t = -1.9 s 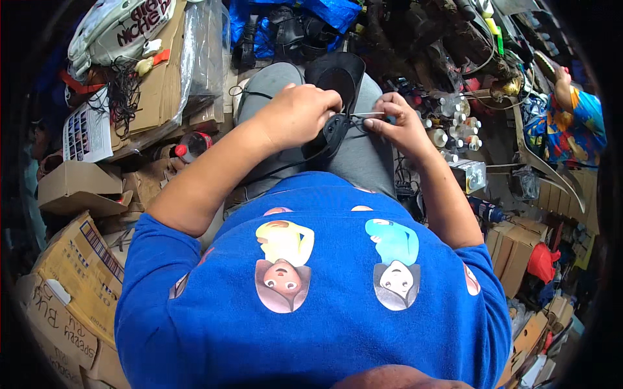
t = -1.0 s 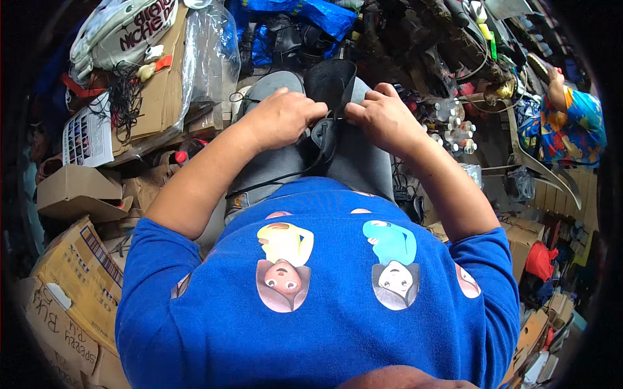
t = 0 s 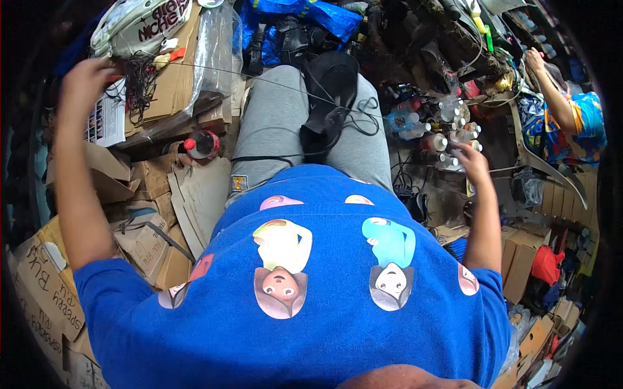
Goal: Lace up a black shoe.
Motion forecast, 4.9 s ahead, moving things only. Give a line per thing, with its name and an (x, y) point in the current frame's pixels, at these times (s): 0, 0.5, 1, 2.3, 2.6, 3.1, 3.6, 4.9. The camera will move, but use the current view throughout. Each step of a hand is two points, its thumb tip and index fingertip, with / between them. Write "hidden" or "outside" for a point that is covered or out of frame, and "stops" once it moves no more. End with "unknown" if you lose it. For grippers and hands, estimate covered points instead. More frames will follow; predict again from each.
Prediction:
thin black lacing thread: (316, 97) (352, 116) (343, 110) (359, 115) (359, 115) (359, 115) (342, 104) (333, 92)
metal stitching awl: (454, 146) (381, 122) (380, 125) (385, 102) (373, 102) (357, 106) (350, 107) hidden
left hand: (106, 73)/(105, 66) (288, 110)/(302, 84) (282, 97)/(283, 76) (341, 92)/(358, 67) (346, 104)/(352, 81) (333, 107)/(330, 101) (336, 105)/(338, 103) (331, 86)/(343, 84)
right hand: (456, 157)/(456, 149) (383, 135)/(386, 120) (380, 125)/(385, 130) (391, 110)/(389, 104) (374, 107)/(373, 102) (363, 112)/(360, 105) (360, 115)/(354, 108) (354, 104)/(349, 106)

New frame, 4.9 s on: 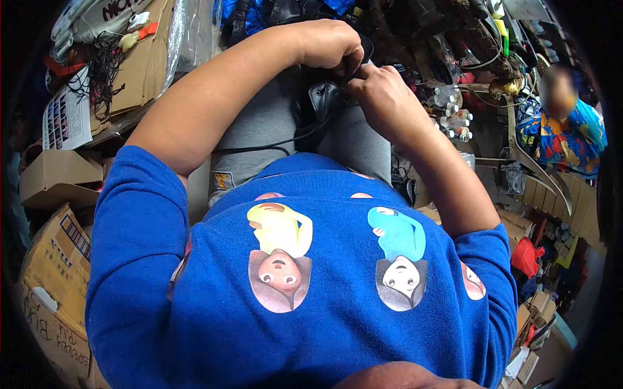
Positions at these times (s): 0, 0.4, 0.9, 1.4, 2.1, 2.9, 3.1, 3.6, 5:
thin black lacing thread: (345, 83) (349, 100) (311, 91) (319, 90) (392, 158) (392, 158) (392, 158) (392, 158) (348, 92)
metal stitching awl: hidden (363, 83) (398, 77) (417, 116) hidden hidden hidden (374, 103) (361, 95)
left hand: (333, 69)/(346, 66) (305, 74)/(317, 51) (216, 78)/(202, 82) outside/(201, 25) (307, 114)/(301, 70) (355, 82)/(361, 57) (355, 86)/(358, 57) (351, 84)/(353, 66) (338, 90)/(353, 81)
right hand: (360, 93)/(353, 94) (361, 85)/(354, 86) (401, 79)/(406, 80) (456, 98)/(449, 121) (408, 100)/(414, 70) (365, 103)/(370, 93) (358, 111)/(360, 104) (386, 119)/(380, 106) (366, 101)/(357, 94)

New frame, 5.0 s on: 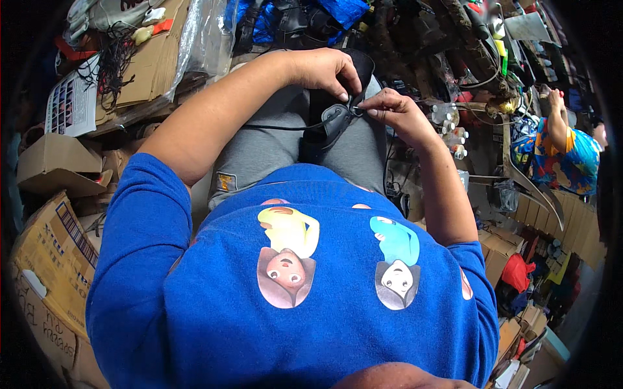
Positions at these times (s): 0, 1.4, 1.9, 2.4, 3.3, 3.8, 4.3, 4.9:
thin black lacing thread: (351, 105) (326, 101) (326, 101) (326, 101) (338, 101) stops
metal stitching awl: (362, 109) (351, 108) (350, 107) (348, 106) (356, 109) stops
left hand: (340, 102)/(356, 95) (261, 118)/(275, 105) (256, 126)/(249, 120) (251, 128)/(252, 123) (323, 97)/(335, 92) (319, 99)/(333, 99) stops
right hand: (367, 115)/(359, 107) (365, 134)/(353, 113) (365, 135)/(355, 112) (360, 132)/(353, 110) (374, 125)/(358, 110) (377, 120)/(359, 107) (371, 117)/(358, 108) (371, 117)/(358, 108)

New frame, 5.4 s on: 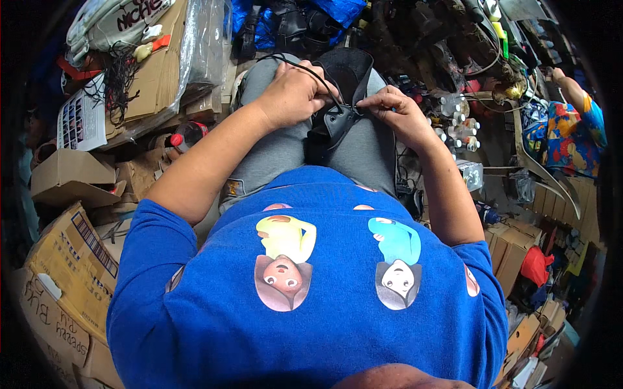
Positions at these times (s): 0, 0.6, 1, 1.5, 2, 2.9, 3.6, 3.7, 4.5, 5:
metal stitching awl: (358, 106) (359, 106) (359, 106) (358, 106) (360, 107) (361, 108) (368, 109) (369, 110) stops
right hand: (376, 115)/(360, 105) (381, 112)/(361, 104) (382, 113)/(361, 105) (383, 120)/(360, 105) (384, 116)/(363, 107) (386, 118)/(363, 108) (382, 117)/(359, 94) (383, 115)/(358, 90) (385, 120)/(369, 105) (383, 119)/(369, 105)

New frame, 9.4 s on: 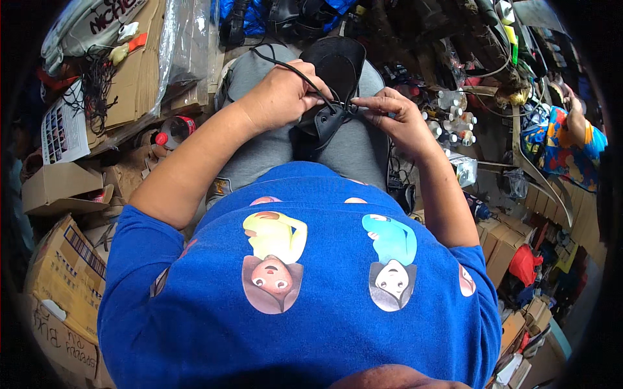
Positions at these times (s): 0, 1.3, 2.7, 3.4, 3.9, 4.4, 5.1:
black leather shoe: (333, 93) (333, 92) (326, 84) (320, 77) stops
thin black lacing thread: (336, 101) (337, 100) (353, 90) (318, 82) (324, 75) (324, 73) (328, 85)
metal stitching awl: (359, 107) (360, 100) (399, 76) (401, 89) (418, 65) (485, 186) (363, 92)
left hand: (314, 104)/(328, 98) (325, 99)/(332, 90) (310, 91)/(323, 87) (219, 91)/(228, 84) (247, 9)/(250, 35) unknown
right hand: (368, 119)/(354, 101) (356, 111)/(352, 97) (393, 79)/(396, 73) (408, 98)/(404, 96) (456, 50)/(442, 62) (480, 182)/(482, 178) (357, 98)/(358, 92)

